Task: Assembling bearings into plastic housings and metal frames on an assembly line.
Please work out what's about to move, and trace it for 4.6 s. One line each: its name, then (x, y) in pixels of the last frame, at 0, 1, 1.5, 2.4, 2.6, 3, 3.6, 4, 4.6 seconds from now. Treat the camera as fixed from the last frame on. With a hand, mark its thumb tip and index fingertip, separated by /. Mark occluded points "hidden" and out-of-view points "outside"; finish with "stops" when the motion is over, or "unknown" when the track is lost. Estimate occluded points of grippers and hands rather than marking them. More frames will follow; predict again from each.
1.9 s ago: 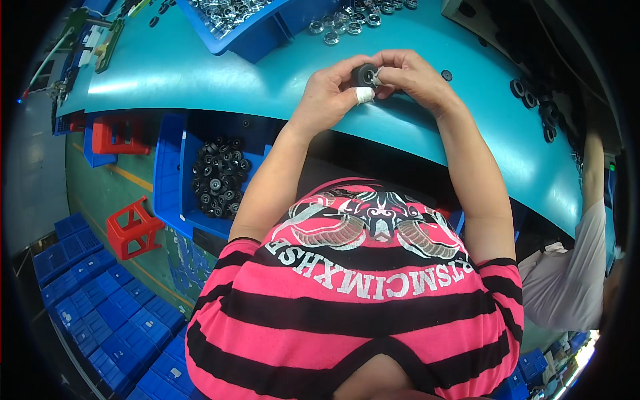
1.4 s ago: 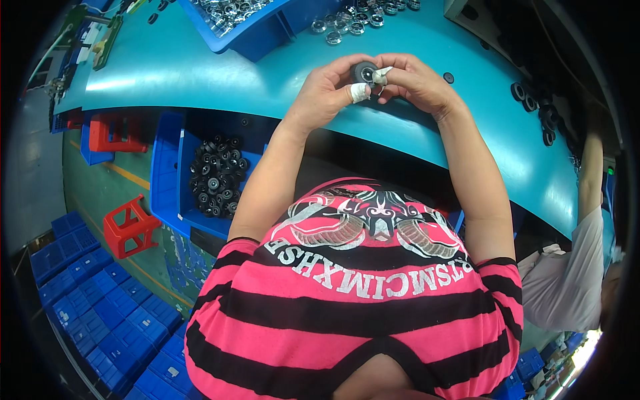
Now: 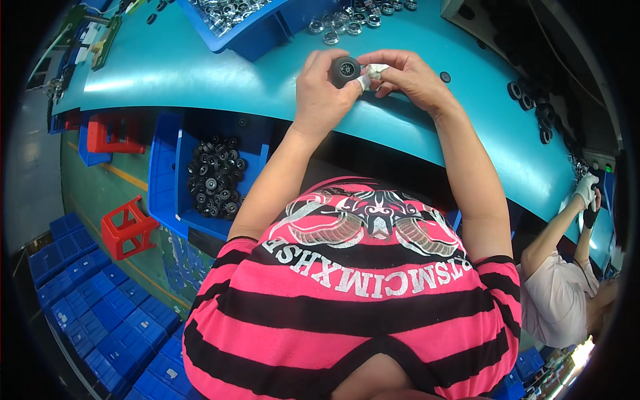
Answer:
black rubber tire: hidden hidden (401, 56) (346, 81) (343, 76) (341, 72) (347, 69) stops
chrome wheel hub: hidden hidden hidden (393, 20) (390, 30) (364, 58) (354, 71) (343, 70) (347, 71)
left hand: (361, 79)/(347, 58) (203, 162)/(186, 151) (363, 89)/(367, 63) (353, 89)/(353, 64) (320, 68)/(351, 61) (315, 66)/(345, 58) (339, 67)/(348, 54) (348, 69)/(351, 60) (352, 68)/(354, 60)
right hand: (374, 71)/(357, 63) (466, 20)/(479, 17) (401, 77)/(411, 29) (374, 43)/(375, 29) (388, 40)/(389, 21) (369, 68)/(362, 49) (365, 80)/(358, 64) (360, 83)/(351, 54) (356, 86)/(350, 67)

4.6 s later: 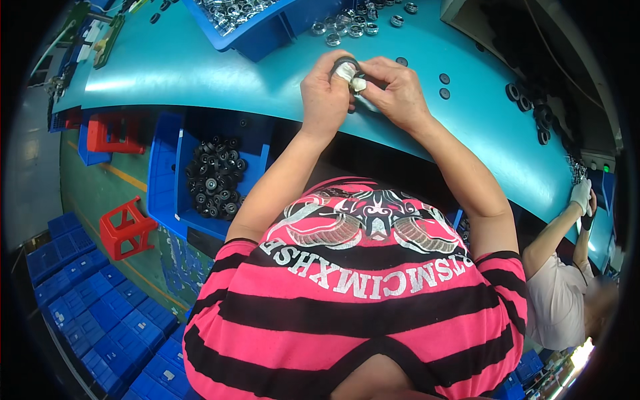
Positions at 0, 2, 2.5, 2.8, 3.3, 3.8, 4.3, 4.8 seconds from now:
black rubber tire: (346, 69) (366, 74) (358, 68) (356, 75) (353, 71) (354, 70) (347, 75) (352, 79)
left hand: (352, 67)/(354, 60) (364, 84)/(371, 57) (358, 78)/(361, 53) (357, 80)/(358, 58) (351, 74)/(355, 63) (357, 76)/(353, 53) (356, 86)/(350, 60) (353, 87)/(352, 63)
right hand: (356, 85)/(350, 67) (371, 74)/(360, 62) (375, 76)/(359, 57) (367, 78)/(353, 61) (356, 78)/(349, 48) (366, 73)/(354, 47) (367, 72)/(353, 58) (361, 77)/(356, 70)

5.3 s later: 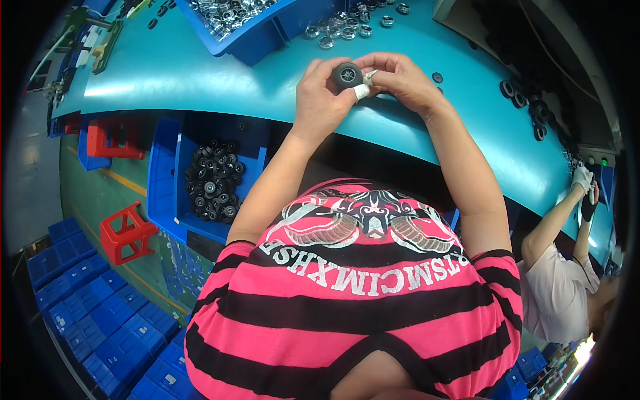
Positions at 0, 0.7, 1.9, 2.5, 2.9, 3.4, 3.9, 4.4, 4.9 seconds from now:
black rubber tire: hidden hidden hidden (478, 31) (402, 66) (361, 94) (349, 96) (339, 87) (347, 85)
chrome wheel hub: (387, 21) (387, 21) (387, 21) (387, 21) (387, 21) (387, 21) (392, 37) (366, 77) (357, 90)
left hand: (358, 88)/(348, 64) (211, 161)/(194, 147) (329, 103)/(332, 94) (332, 92)/(336, 83) (391, 98)/(387, 58) (358, 101)/(368, 72) (330, 104)/(356, 73) (320, 90)/(340, 67) (337, 87)/(350, 69)
right hand: (366, 77)/(352, 70) (473, 11)/outside (467, 7)/(475, 1) (478, 41)/(477, 24) (419, 76)/(402, 33) (400, 29)/(394, 7) (392, 46)/(391, 30) (370, 92)/(366, 69) (363, 100)/(361, 81)

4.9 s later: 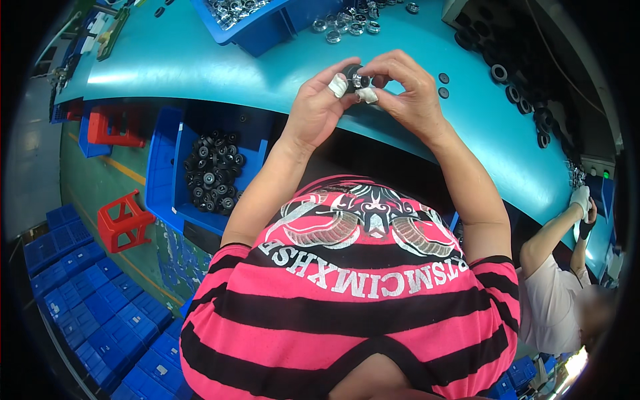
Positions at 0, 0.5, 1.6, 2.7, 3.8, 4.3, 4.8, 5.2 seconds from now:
black rubber tire: (351, 77) (344, 80) (351, 78) (218, 148) (221, 131) hidden hidden hidden
chrome wheel hub: (360, 81) (345, 81) (352, 79) (220, 147) (219, 132) hidden hidden hidden
black rubber tire: hidden hidden hidden (466, 35) (410, 43) (334, 80) (327, 82) (322, 75)
left hand: (341, 78)/(355, 62) (348, 77)/(355, 69) (355, 80)/(360, 62) (239, 146)/(221, 132) (226, 139)/(212, 115) (311, 70)/(332, 54) (303, 80)/(324, 61) (295, 71)/(314, 66)
right hand: (365, 92)/(364, 73) (372, 88)/(364, 55) (367, 89)/(357, 73) (455, 31)/(456, 22) (411, 55)/(411, 25) (345, 96)/(331, 53) (410, 17)/(407, 3) (407, 24)/(416, 19)

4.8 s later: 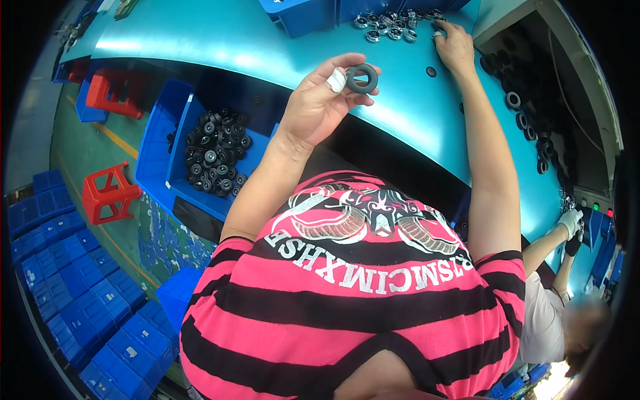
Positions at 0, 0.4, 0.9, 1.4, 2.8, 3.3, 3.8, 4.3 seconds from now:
chrome wheel hub: (438, 27) (443, 38) (401, 56) (378, 72) (372, 77) (382, 68) (374, 78) (356, 77)
left hand: (339, 72)/(360, 58) (329, 62)/(348, 61) (324, 59)/(352, 63) (327, 60)/(345, 66) (343, 67)/(365, 64) (339, 63)/(357, 58) (367, 76)/(373, 66) (359, 76)/(366, 66)
right hand: (438, 34)/(438, 20) (437, 40)/(444, 36) (406, 54)/(388, 50) (381, 84)/(375, 59) (373, 89)/(375, 69) (380, 81)/(380, 59) (377, 88)/(381, 72) (376, 88)/(367, 64)

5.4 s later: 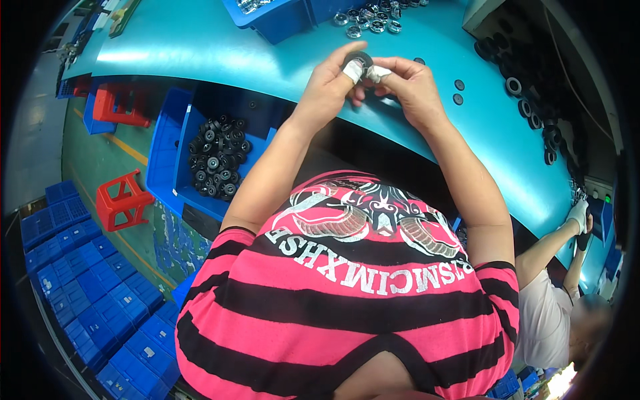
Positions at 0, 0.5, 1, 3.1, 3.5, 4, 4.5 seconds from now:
black rubber tire: (358, 65) (367, 70) (362, 67) (336, 98) (337, 95) (217, 118) hidden
chrome wheel hub: (358, 66) (369, 71) (363, 66) (337, 98) (338, 95) (217, 117) hidden
left hand: (361, 69)/(365, 50) (371, 83)/(373, 53) (364, 76)/(366, 55) (338, 107)/(332, 87) (338, 112)/(332, 86) (219, 125)/(202, 110) (328, 103)/(329, 84)
right hand: (376, 75)/(367, 64) (380, 71)/(371, 61) (382, 66)/(365, 61) (349, 103)/(343, 98) (361, 96)/(346, 96) (473, 57)/(468, 51) (466, 48)/(477, 23)

